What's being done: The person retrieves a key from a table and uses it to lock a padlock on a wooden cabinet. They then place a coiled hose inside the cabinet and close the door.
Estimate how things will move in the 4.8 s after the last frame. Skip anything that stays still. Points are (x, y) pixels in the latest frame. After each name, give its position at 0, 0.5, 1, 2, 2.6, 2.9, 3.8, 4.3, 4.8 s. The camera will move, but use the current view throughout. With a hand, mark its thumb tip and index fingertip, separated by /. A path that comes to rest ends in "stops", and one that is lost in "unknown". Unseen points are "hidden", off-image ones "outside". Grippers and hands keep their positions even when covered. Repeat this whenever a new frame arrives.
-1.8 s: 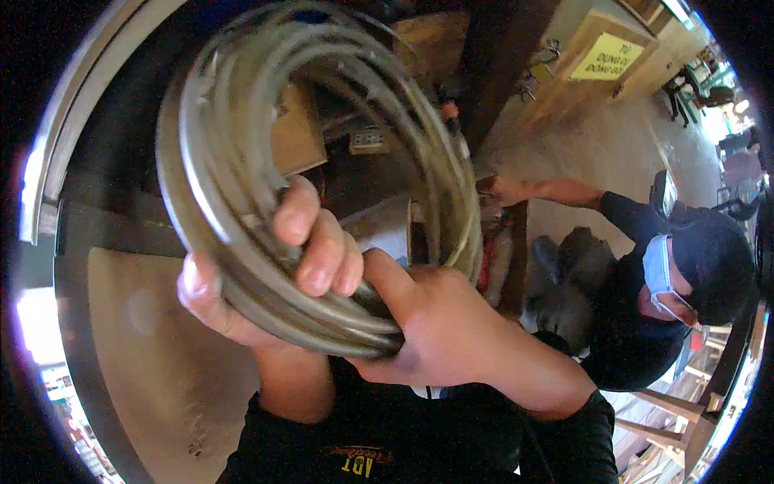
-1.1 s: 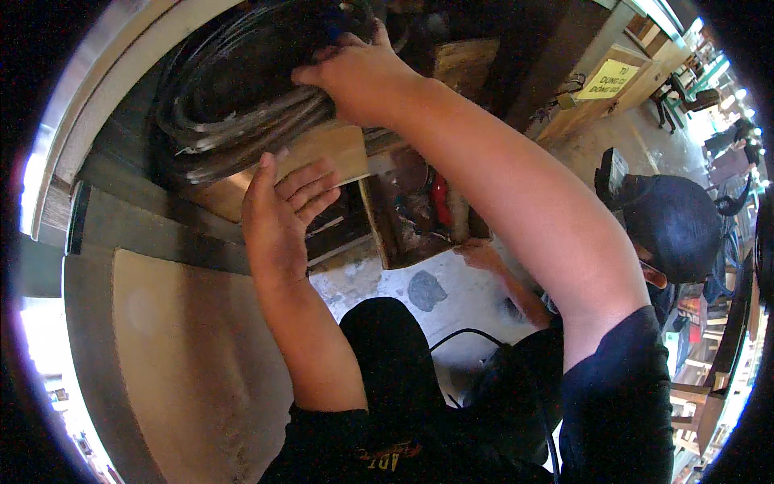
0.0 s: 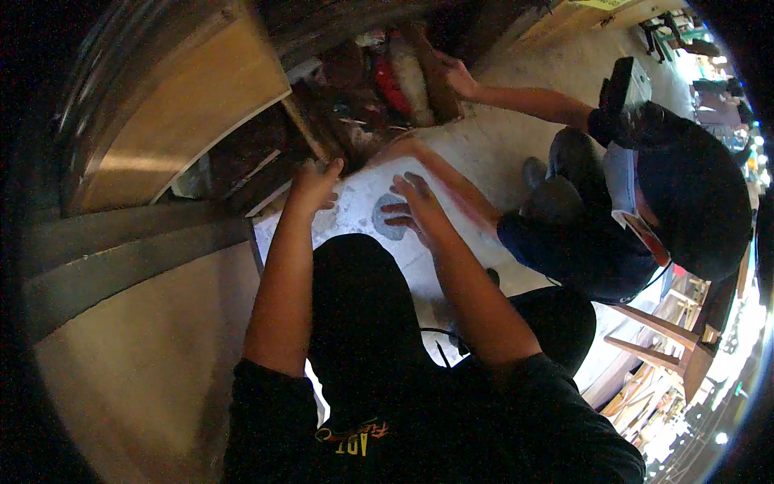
wooden tool box: (369, 97) (363, 93) (336, 75) hidden hidden hidden hidden hidden hidden
dark wooden cabinet door with yellow sign: (145, 363) (145, 363) (145, 363) (145, 363) (228, 377) (252, 376) (353, 133) (410, 121) outside
left hand: (329, 160)/(314, 164) (302, 130)/(298, 141) (297, 98)/(287, 111) (305, 342)/(286, 331) outside outside (509, 22)/(480, 105) (561, 7)/(510, 121) outside
right hand: (389, 175)/(392, 175) (417, 119)/(420, 117) (389, 106)/(394, 89) (427, 254)/(423, 257) (559, 362)/(551, 358) (575, 407)/(570, 406) (565, 45)/(563, 38) (518, 4)/outside (570, 46)/(570, 50)

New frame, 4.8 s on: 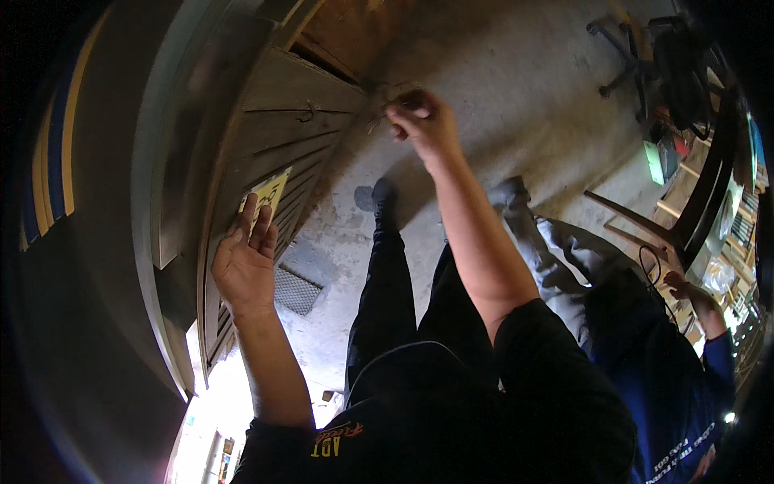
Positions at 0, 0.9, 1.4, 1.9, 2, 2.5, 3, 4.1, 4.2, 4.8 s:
dark wooden cabinet door with yellow sign: (269, 194) (264, 182) (262, 184) (252, 200) stops
yellow padlock: hidden (327, 128) (331, 128) (325, 130) (335, 122) (320, 134) (351, 108) (336, 121) (335, 121) (338, 111)
left hand: (230, 228)/(242, 206) (249, 216)/(258, 191) (250, 216)/(259, 191) (263, 213)/(262, 190) (266, 212)/(262, 189) (271, 212)/(255, 197) (315, 175)/(323, 166) (316, 118)/(326, 116) stops
right hand: (389, 110)/(398, 99) (324, 119)/(330, 105) (332, 118)/(331, 113) (326, 128)/(330, 118) (336, 123)/(336, 111) (320, 126)/(330, 120) (347, 111)/(343, 101) (328, 129)/(328, 125) (329, 129)/(329, 125) (336, 117)/(342, 111)

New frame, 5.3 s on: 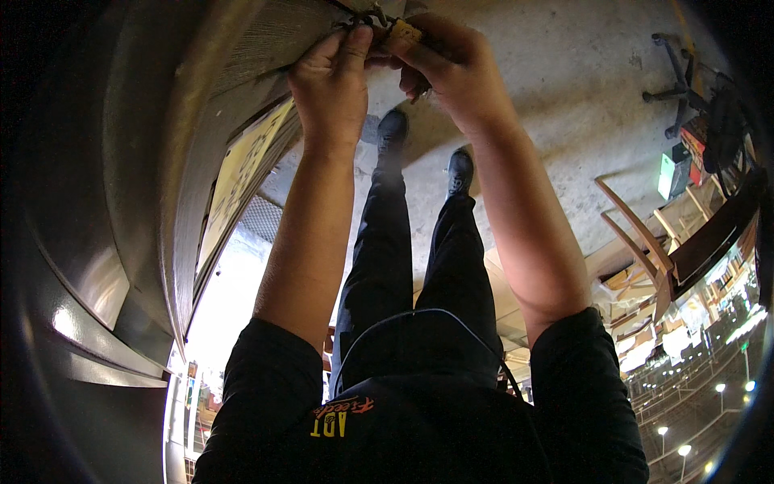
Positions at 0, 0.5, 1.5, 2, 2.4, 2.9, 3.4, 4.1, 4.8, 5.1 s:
bunch of keys: (417, 92) (417, 90) (420, 81) (412, 71) hidden hidden hidden (396, 74) stops
left hand: (364, 31)/(377, 33) (368, 33)/(376, 37) (384, 36)/(383, 40) (393, 55)/(390, 40) (391, 46)/(392, 42) (390, 46)/(389, 39) (349, 30)/(367, 27) (348, 29)/(365, 27) (380, 42)/(386, 47) (370, 42)/(373, 40)
right hand: (396, 45)/(392, 38) (392, 44)/(390, 38) (423, 59)/(406, 69) (427, 56)/(410, 64) (421, 53)/(407, 61) (410, 64)/(404, 73) (387, 44)/(382, 51) (385, 41)/(381, 44) (384, 45)/(383, 45) (404, 50)/(387, 56)

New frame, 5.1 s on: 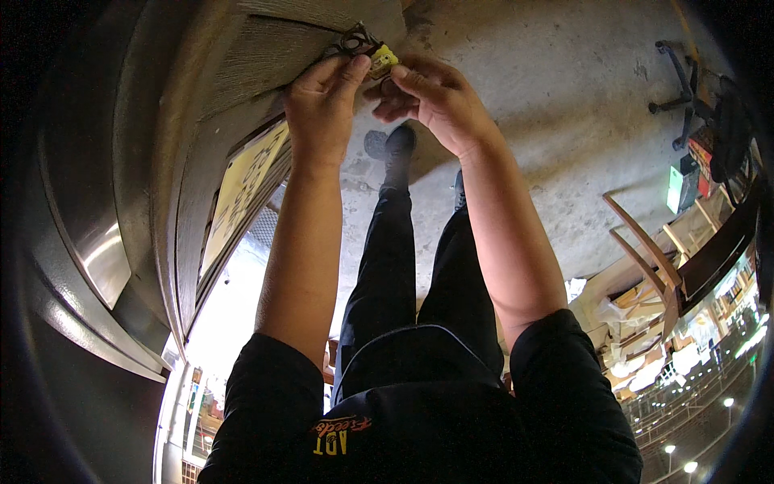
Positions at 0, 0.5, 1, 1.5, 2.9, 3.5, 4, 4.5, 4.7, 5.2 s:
yellow padlock: (381, 59) (380, 58) (380, 57) (379, 59) (391, 44) (391, 42) (387, 35) (383, 42) (382, 39) (381, 35)
bunch of keys: (387, 84) (386, 82) (393, 103) hidden hidden hidden hidden hidden hidden (376, 62)
left hand: (363, 58)/(367, 56) (362, 57)/(364, 57) (358, 56)/(361, 54) (359, 56)/(362, 52) (354, 44)/(356, 41) (354, 40)/(358, 46) (367, 46)/(366, 41) (368, 46)/(364, 37) stops
right hand: (395, 65)/(381, 71) (390, 81)/(385, 81) (392, 71)/(379, 80) (396, 71)/(377, 82) (398, 46)/(388, 42) (393, 41)/(387, 33) (388, 44)/(386, 35) (400, 56)/(391, 63) (397, 55)/(398, 62) (392, 54)/(395, 56)

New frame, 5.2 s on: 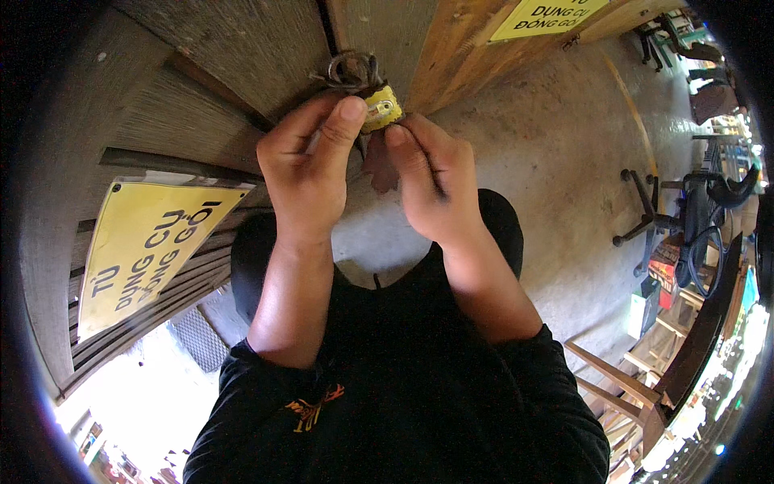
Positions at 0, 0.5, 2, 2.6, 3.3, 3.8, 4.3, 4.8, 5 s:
yellow padlock: (380, 108) (375, 111) (373, 134) (381, 124) (377, 118) (374, 116) (374, 115) (369, 117) (366, 116)
bunch of keys: (362, 146) (383, 144) (382, 180) (379, 180) (376, 180) (359, 167) (376, 174) (383, 175) (385, 175)
left hand: (357, 104)/(356, 97) (354, 103)/(355, 101) (344, 112)/(356, 107) (331, 89)/(368, 98) (345, 119)/(367, 124) (345, 101)/(374, 108) (347, 98)/(377, 108) (367, 118)/(386, 116) (363, 117)/(378, 112)
right hand: (385, 139)/(386, 147) (402, 126)/(369, 149) (384, 141)/(358, 142) (380, 118)/(374, 144) (373, 126)/(374, 146) (368, 164)/(371, 171) (399, 137)/(367, 177) (380, 148)/(364, 157) (390, 139)/(369, 158)

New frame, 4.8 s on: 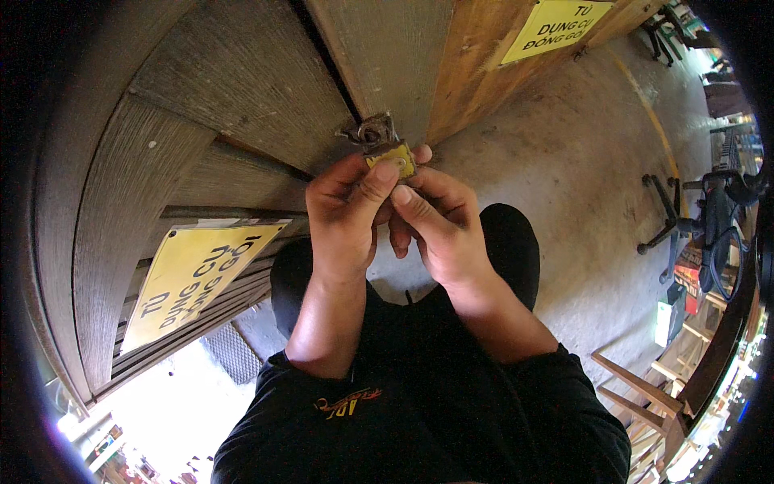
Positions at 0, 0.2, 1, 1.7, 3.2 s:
bunch of keys: (405, 213) (408, 213) (413, 224) (419, 235) (397, 213)
left hand: (388, 163)/(406, 158) (384, 162)/(399, 154) (379, 153)/(394, 149) (378, 160)/(406, 169) (371, 137)/(398, 146)
right hand: (402, 189)/(389, 196) (410, 181)/(393, 198) (407, 178)/(390, 199) (416, 182)/(402, 211) (394, 183)/(386, 201)

